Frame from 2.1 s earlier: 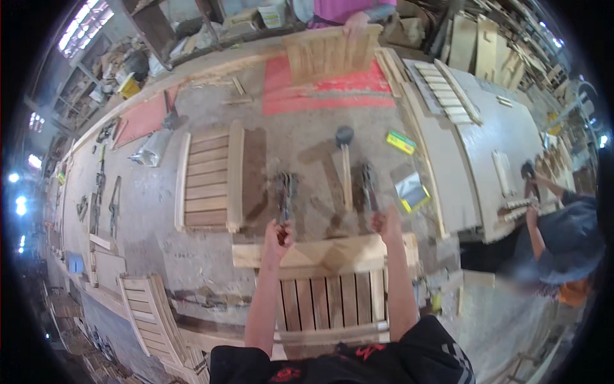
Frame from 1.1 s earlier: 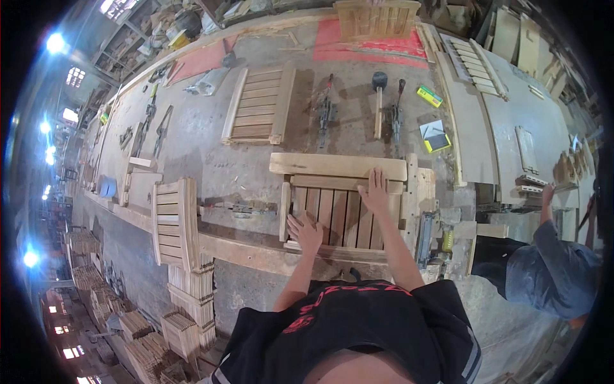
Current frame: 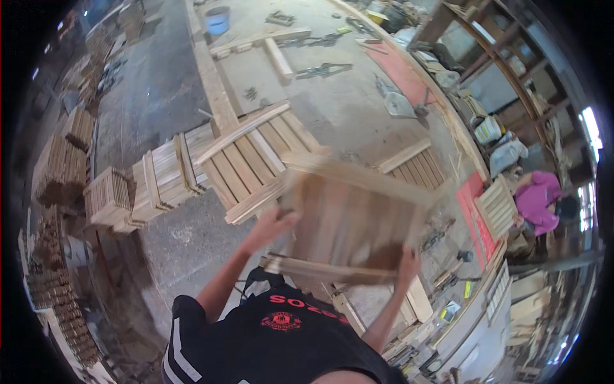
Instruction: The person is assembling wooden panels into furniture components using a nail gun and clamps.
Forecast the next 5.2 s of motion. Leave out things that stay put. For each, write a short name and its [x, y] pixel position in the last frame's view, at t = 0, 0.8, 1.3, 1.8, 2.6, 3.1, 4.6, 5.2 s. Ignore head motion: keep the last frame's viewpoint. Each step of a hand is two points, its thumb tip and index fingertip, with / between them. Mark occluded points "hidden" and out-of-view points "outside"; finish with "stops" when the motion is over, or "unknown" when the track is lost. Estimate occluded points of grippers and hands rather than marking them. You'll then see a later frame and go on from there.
slatted wooden panel: [347, 223] [257, 161] [256, 160] [266, 155] [261, 154] stops
slatted wooden panel: [417, 168] [417, 168] [417, 168] [413, 176] [395, 206] [371, 294] [367, 305] [370, 302]
red-handled toggle clamp: [332, 228] [332, 228] [332, 228] [332, 228] [332, 228] [332, 228] [304, 221] [355, 247]
left hand: [296, 219]/[292, 219] [235, 217]/[215, 203] [236, 226]/[224, 202] [285, 187]/[278, 171] [350, 193]/[355, 198] [369, 260]/[360, 262] [291, 171]/[294, 172] [338, 240]/[324, 239]
right hand: [403, 244]/[407, 244] [322, 148]/[325, 132] [327, 157]/[324, 149] [398, 197]/[414, 200] [369, 248]/[367, 247] [361, 325]/[367, 321] [354, 328]/[358, 329] [358, 326]/[363, 328]

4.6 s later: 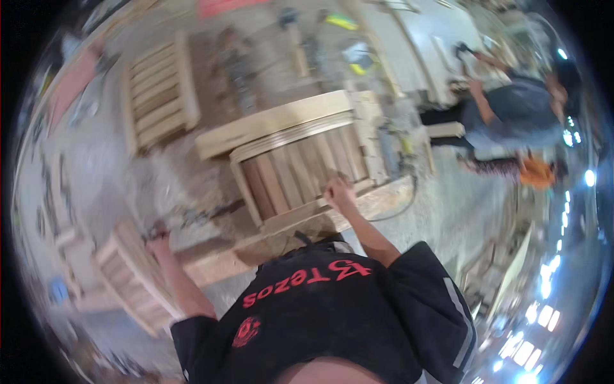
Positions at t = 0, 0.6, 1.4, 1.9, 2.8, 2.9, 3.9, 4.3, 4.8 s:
pneumatic nail gun: [395, 146] [395, 146] [395, 146] [395, 146] [402, 143] [403, 145] [371, 131] [371, 133] [348, 135]
red-handled toggle clamp: [240, 77] [240, 77] [240, 77] [253, 52] [244, 78] stops
dark-handled toggle clamp: [315, 53] [315, 53] [315, 53] [326, 40] [324, 50] stops
red-handled toggle clamp: [195, 219] [205, 206] hidden hidden [228, 180] [224, 184] [214, 198] [218, 200] [209, 202]
left hand: [148, 229]/[151, 223] [198, 220]/[196, 238] [225, 39]/[220, 44] [237, 14]/[241, 33] [210, 180]/[207, 180] [211, 191]/[208, 191] [204, 195]/[206, 195] stops
right hand: [328, 193]/[331, 188] [325, 193]/[330, 187] [330, 4]/[330, 7] [319, 25]/[327, 45] [409, 135]/[419, 124] [407, 140]/[416, 129] [364, 130]/[370, 136] [365, 131]/[371, 136] [343, 138]/[347, 141]

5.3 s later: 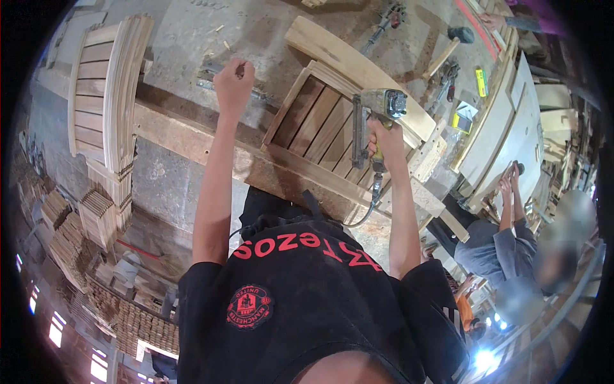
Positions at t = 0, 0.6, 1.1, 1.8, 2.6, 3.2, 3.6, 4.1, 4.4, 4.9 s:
slatted wooden panel: [326, 125] [326, 125] [326, 125] [326, 125] [326, 125] [326, 125] [326, 125] [326, 125] [326, 125] [334, 135]
pneumatic nail gun: [377, 123] [346, 120] [295, 174] [321, 191] [358, 211] [378, 221] [418, 213] stops
red-handled toggle clamp: [223, 83] [209, 82] [211, 81] [220, 84] [238, 82] [229, 83] [207, 78] stops
left hand: [249, 64]/[248, 64] [254, 63]/[254, 63] [258, 63]/[257, 63] [249, 60]/[248, 59] [236, 57]/[238, 59] [230, 64]/[228, 66] [353, 17]/[351, 42] [348, 39]/[347, 44] [239, 133]/[239, 135] [263, 125]/[257, 113]
right hand: [369, 122]/[374, 126] [341, 130]/[349, 133] [303, 190]/[307, 164] [329, 209]/[336, 184] [358, 224]/[368, 207] [375, 233]/[384, 218] [440, 151]/[427, 149] [460, 93]/[445, 87] [565, 81]/[558, 71] [383, 123]/[396, 102]

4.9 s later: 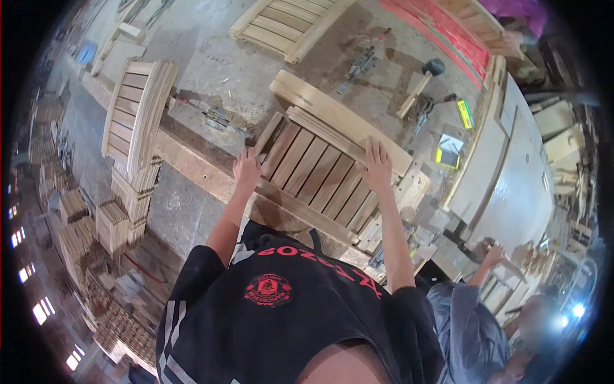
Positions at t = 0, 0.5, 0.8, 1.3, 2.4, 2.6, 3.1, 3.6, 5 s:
slatted wooden panel: [317, 175] [328, 180] [326, 176] [172, 116] [133, 111] stops
slatted wooden panel: [288, 19] [288, 19] [288, 19] [288, 19] [288, 19] [288, 19] [296, 23] [284, 86] [320, 173]
left hand: [255, 161]/[252, 150] [291, 157]/[269, 140] [305, 169]/[294, 169] [131, 143]/[136, 146] [144, 170]/[131, 165] [145, 173]/[131, 169] [128, 165]/[122, 160] [221, 119]/[244, 121] [288, 141]/[275, 129]
right hand: [360, 162]/[372, 142] [411, 220]/[414, 215] [369, 217]/[378, 211] [224, 85]/[239, 67] [176, 63]/[168, 60] [182, 56]/[185, 31] [302, 51]/[310, 57] [269, 159]/[271, 153] [315, 209]/[320, 208]

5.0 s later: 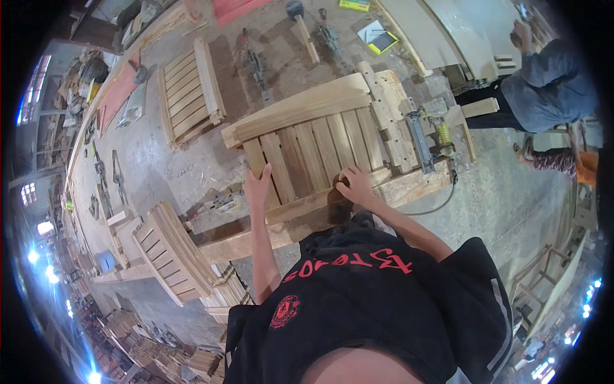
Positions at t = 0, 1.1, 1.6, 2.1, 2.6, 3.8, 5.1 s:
slatted wooden panel: [317, 158] [319, 157] [321, 163] [322, 159] [330, 161] [329, 157] [318, 161]
left hand: [270, 165]/[257, 169] [274, 168]/[266, 170] [286, 177]/[274, 186] [271, 201]/[264, 201] [249, 192]/[248, 195] [223, 211]/[222, 216] [237, 195]/[235, 205]
right hand: [340, 184]/[343, 179] [342, 166]/[347, 167] [352, 180]/[354, 177] [354, 181]/[357, 177] [364, 181]/[366, 177] [356, 183]/[360, 179] [301, 8]/[309, 15]

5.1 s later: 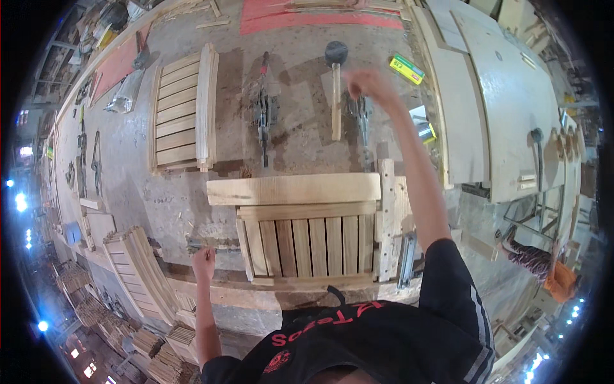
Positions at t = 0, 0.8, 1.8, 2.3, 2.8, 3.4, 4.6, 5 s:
pneumatic nail gun: [409, 259] hidden hidden hidden hidden [411, 259] [391, 274] [369, 261]
red-handled toggle clamp: [264, 110] [264, 110] [260, 115] [238, 120] [250, 118] [257, 137] stops
red-handled toggle clamp: [204, 246] [204, 260] [202, 251] [204, 252] [203, 253] [205, 244] [210, 245] [211, 245]
left hand: [212, 249]/[208, 257] [206, 272]/[208, 278] [214, 261]/[215, 261] [214, 268]/[216, 266] [213, 269]/[213, 267] [205, 248]/[206, 247] [202, 243]/[205, 243] [201, 243]/[205, 243]
right hand: [347, 72]/[352, 82] [356, 147]/[365, 156] [248, 42]/[245, 59] [228, 101]/[239, 117] [239, 142]/[252, 149] [422, 247]/[428, 240] [408, 241]/[406, 244] [379, 231]/[382, 234]

